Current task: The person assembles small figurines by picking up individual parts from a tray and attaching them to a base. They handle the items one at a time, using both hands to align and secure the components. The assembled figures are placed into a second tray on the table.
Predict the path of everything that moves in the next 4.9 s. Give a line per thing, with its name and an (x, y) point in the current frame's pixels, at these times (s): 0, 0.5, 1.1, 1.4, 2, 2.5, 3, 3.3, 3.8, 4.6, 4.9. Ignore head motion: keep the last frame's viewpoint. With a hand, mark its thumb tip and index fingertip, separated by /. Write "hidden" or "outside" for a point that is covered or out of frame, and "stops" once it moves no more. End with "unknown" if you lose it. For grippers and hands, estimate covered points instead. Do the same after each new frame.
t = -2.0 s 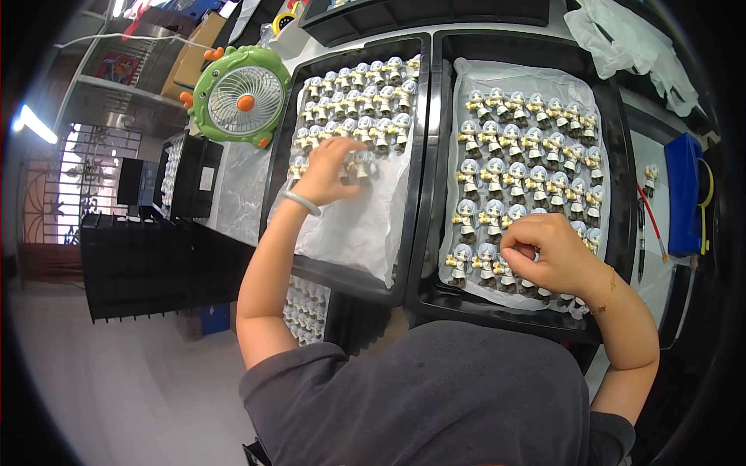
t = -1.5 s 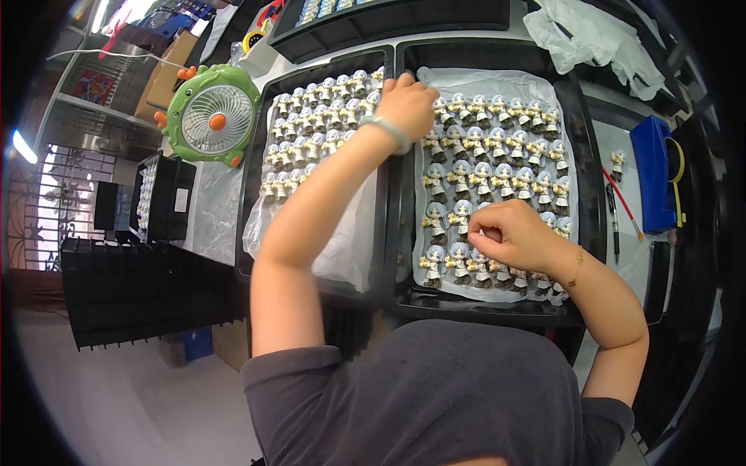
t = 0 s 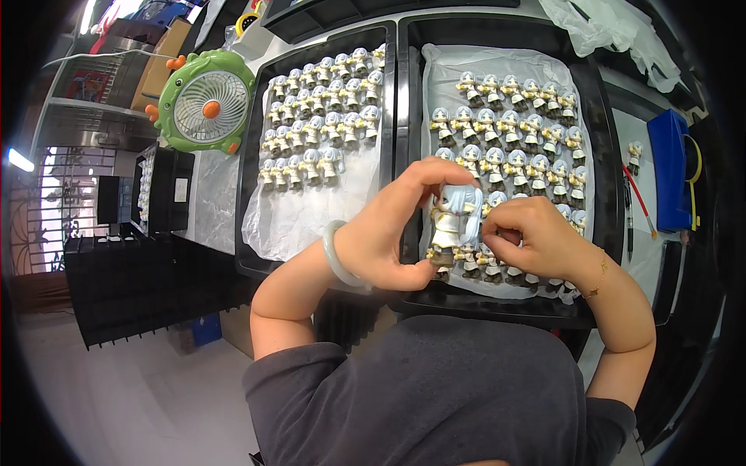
blue-haired figurine in white robe: (452, 225) (447, 222) (323, 126) (349, 167) hidden hidden hidden hidden (348, 166) stops
blue-haired figurine in white robe: (469, 86) (469, 86) (469, 86) (469, 86) (469, 86) (447, 78) (439, 144) (420, 162) (430, 182) (360, 161) hidden
left hand: (429, 263)/(463, 182) (452, 257)/(446, 188) (340, 149)/(318, 106) (348, 189)/(349, 155) (379, 105)/(389, 84) (438, 71)/(441, 63) (393, 132)/(416, 100) (408, 222)/(397, 114) (433, 212)/(434, 143) (357, 186)/(359, 140) (337, 186)/(353, 144)
right hand: (490, 242)/(495, 241) (491, 241)/(496, 240) (492, 242)/(496, 242) (490, 244)/(495, 243) (465, 235)/(467, 229) (459, 209)/(458, 206) (459, 234)/(459, 227) (470, 242)/(472, 232) (490, 241)/(491, 237) unknown

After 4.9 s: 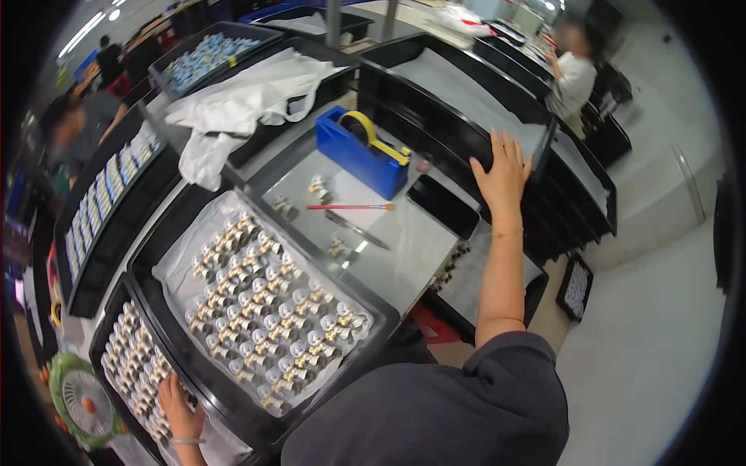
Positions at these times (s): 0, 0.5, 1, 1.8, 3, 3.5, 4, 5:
blue-haired figurine in white robe: (204, 261) (204, 261) (192, 264) (223, 394) (238, 386) (158, 406) (177, 452) (173, 453)
left hand: (194, 406)/(173, 373) (201, 303)/(199, 273) (193, 266)/(188, 259) (262, 425)/(192, 366) (265, 397)/(221, 363) (191, 414)/(135, 380) (192, 462)/(167, 443) (213, 241)/(206, 240)
right hand: (476, 159)/(497, 132) (349, 362)/(346, 347) (299, 365)/(311, 355) (325, 359)/(323, 353) (328, 356)/(324, 349) (331, 349)/(325, 344) (333, 348)/(326, 344) (318, 353)/(318, 345)

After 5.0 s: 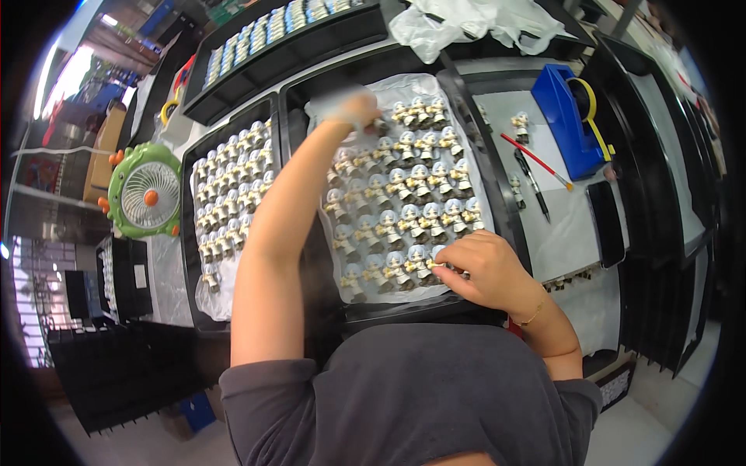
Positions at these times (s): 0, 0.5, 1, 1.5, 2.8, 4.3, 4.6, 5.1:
blue-haired figurine in white robe: (378, 122) (320, 217) (328, 256) (336, 246) (216, 274) stops
blue-haired figurine in white robe: (402, 115) (402, 115) (402, 115) (402, 115) (402, 115) (310, 238) (317, 251) (333, 244)
left hand: (383, 111)/(374, 107) (296, 240)/(337, 173) (340, 305)/(326, 214) (350, 282)/(334, 212) (224, 291)/(211, 263) (323, 284)/(296, 191) (335, 295)/(302, 212) (343, 268)/(332, 209)
right hand: (439, 272)/(443, 265) (441, 283)/(446, 275) (445, 277)/(448, 268) (446, 275)/(450, 267) (453, 283)/(453, 274) (444, 281)/(447, 271) (445, 277)/(448, 267) (446, 275)/(450, 265)

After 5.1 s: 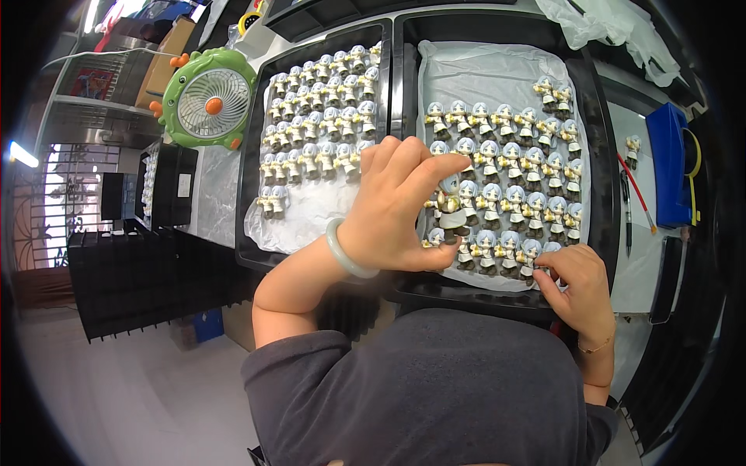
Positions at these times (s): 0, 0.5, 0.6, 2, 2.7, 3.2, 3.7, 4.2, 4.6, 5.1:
blue-haired figurine in white robe: (451, 207) (454, 218) (455, 218) (464, 226) (461, 232) (287, 178) (292, 200) stops
blue-haired figurine in white robe: (545, 93) (545, 93) (545, 93) (545, 93) (545, 93) (545, 93) (545, 93) (536, 91) (497, 86) (462, 230)
left hand: (446, 235)/(462, 167) (451, 247)/(456, 175) (451, 247)/(461, 178) (462, 277)/(465, 192) (462, 266)/(453, 197) (295, 199)/(286, 156) (294, 213)/(293, 171) (541, 90)/(533, 72) (492, 79)/(501, 58) (446, 290)/(463, 172)

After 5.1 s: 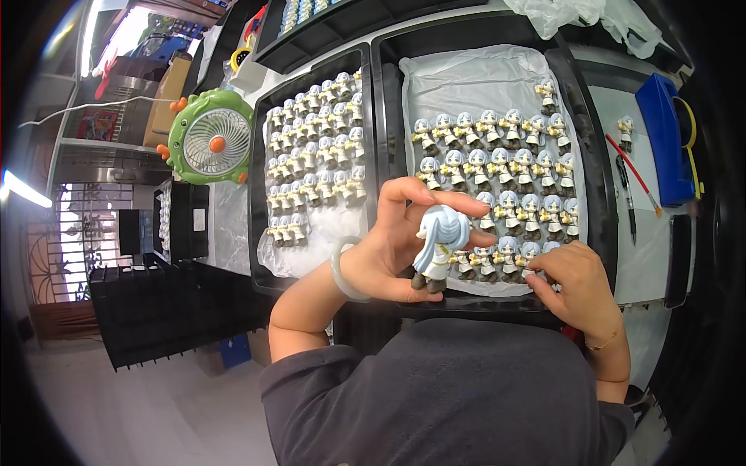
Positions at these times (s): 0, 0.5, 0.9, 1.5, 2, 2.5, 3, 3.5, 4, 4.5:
blue-haired figurine in white robe: (438, 247) (443, 248) (439, 252) (381, 225) (315, 222) stops
blue-haired figurine in white robe: (545, 96) (545, 96) (545, 96) (545, 96) (545, 96) (545, 96) (488, 94) (428, 233) (435, 237) (442, 242)
left hand: (437, 303)/(432, 193) (446, 275)/(464, 213) (460, 286)/(445, 217) (403, 268)/(395, 189) (315, 246)/(311, 205) (524, 108)/(524, 89) (483, 83)/(491, 66) (422, 287)/(432, 171) (436, 264)/(456, 209) (445, 275)/(447, 209)

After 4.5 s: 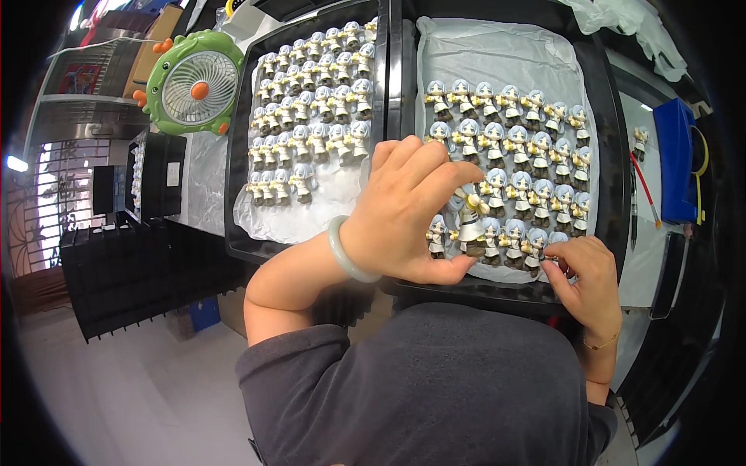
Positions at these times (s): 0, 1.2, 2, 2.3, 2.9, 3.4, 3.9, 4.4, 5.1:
blue-haired figurine in white robe: (471, 219) (318, 180) hidden hidden (318, 180) stops
blue-haired figurine in white robe: (437, 98) (437, 98) (433, 80) (444, 140) (458, 217) (455, 218) (452, 223) (461, 224) (463, 228)
left hand: (458, 255)/(473, 181) (314, 206)/(313, 161) (424, 79)/(433, 58) (429, 153)/(456, 94) (451, 293)/(484, 171) (464, 254)/(474, 177) (470, 266)/(443, 191) (460, 249)/(473, 183) (467, 259)/(478, 186)

